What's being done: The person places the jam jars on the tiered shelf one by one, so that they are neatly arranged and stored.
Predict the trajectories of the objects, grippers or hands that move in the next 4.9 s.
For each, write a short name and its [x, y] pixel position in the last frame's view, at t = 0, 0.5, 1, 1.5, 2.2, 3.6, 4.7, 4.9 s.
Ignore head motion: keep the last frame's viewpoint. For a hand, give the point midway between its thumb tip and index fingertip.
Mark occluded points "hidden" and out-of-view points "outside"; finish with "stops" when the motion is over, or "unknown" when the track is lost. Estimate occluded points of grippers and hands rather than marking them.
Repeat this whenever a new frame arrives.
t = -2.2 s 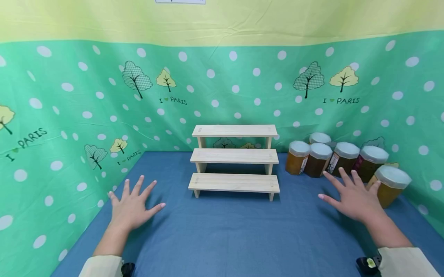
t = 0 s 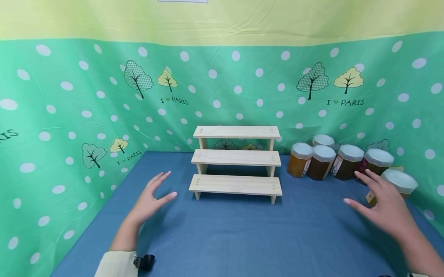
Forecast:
yellow jam jar: [393, 189] [393, 189] [393, 189] [393, 189] [393, 189] [390, 190] [370, 190] [367, 189]
left hand: [169, 184] [173, 182] [175, 182] [179, 181] [185, 183] [191, 184] stops
right hand: [351, 185] [369, 184] [390, 182] [403, 182] [409, 184] [406, 182] [383, 181] [379, 180]

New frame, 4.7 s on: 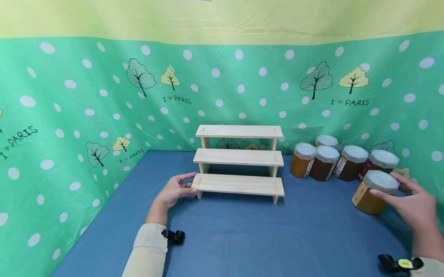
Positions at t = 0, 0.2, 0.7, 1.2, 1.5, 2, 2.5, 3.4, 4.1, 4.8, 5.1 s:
yellow jam jar: [375, 192] [371, 191] [365, 189] [358, 186] [352, 186] [339, 187] [330, 185] [308, 182] [296, 177] [282, 169] [275, 165]
right hand: [387, 182] [384, 181] [374, 177] [367, 174] [360, 173] [346, 174] [336, 174] [313, 171] [299, 166] [283, 157] [276, 153]

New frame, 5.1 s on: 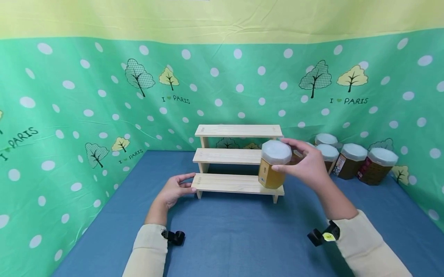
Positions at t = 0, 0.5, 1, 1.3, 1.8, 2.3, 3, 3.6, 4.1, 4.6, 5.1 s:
yellow jam jar: [274, 164] [266, 159] [259, 153] [254, 151] [246, 143] [237, 134] [230, 124] [230, 121] stops
right hand: [276, 152] [266, 146] [258, 140] [254, 138] [245, 130] [236, 120] [228, 108] [228, 106] [226, 107] [229, 109] [232, 114]

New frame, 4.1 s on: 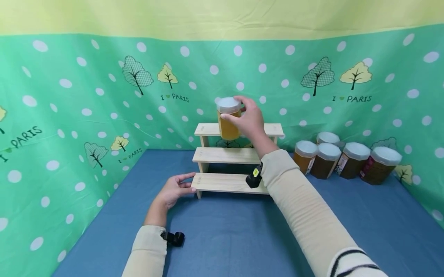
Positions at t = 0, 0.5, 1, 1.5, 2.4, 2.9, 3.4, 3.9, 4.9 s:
yellow jam jar: [229, 119] [229, 119] [229, 118] [226, 116] [222, 113] stops
right hand: [226, 105] [229, 108] [233, 113] [229, 114] [226, 112] [229, 117] [232, 125] [236, 131] [253, 146]

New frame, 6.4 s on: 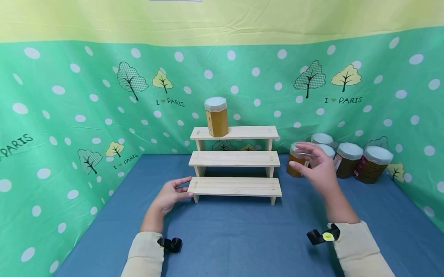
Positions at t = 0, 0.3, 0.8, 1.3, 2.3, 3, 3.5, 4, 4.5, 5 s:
brown jam jar: [324, 156] [324, 156] [324, 156] [324, 156] [324, 156] [318, 163] [319, 169] [319, 173] [320, 176] [318, 177]
right hand: [293, 155] [302, 158] [315, 159] [328, 159] [325, 157] [323, 158] [325, 164] [326, 168] stops

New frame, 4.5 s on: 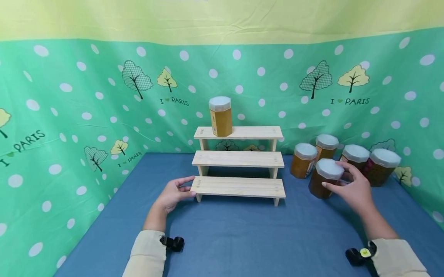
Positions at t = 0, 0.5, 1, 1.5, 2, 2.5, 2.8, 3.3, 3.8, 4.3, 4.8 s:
brown jam jar: [325, 178] [324, 180] [321, 180] [319, 177] [316, 171] [312, 162] [306, 158] [297, 151] [289, 142] [281, 132] [274, 125]
right hand: [331, 172] [329, 173] [326, 173] [323, 170] [319, 164] [315, 156] [310, 151] [301, 142] [293, 133] [284, 122] [276, 114]

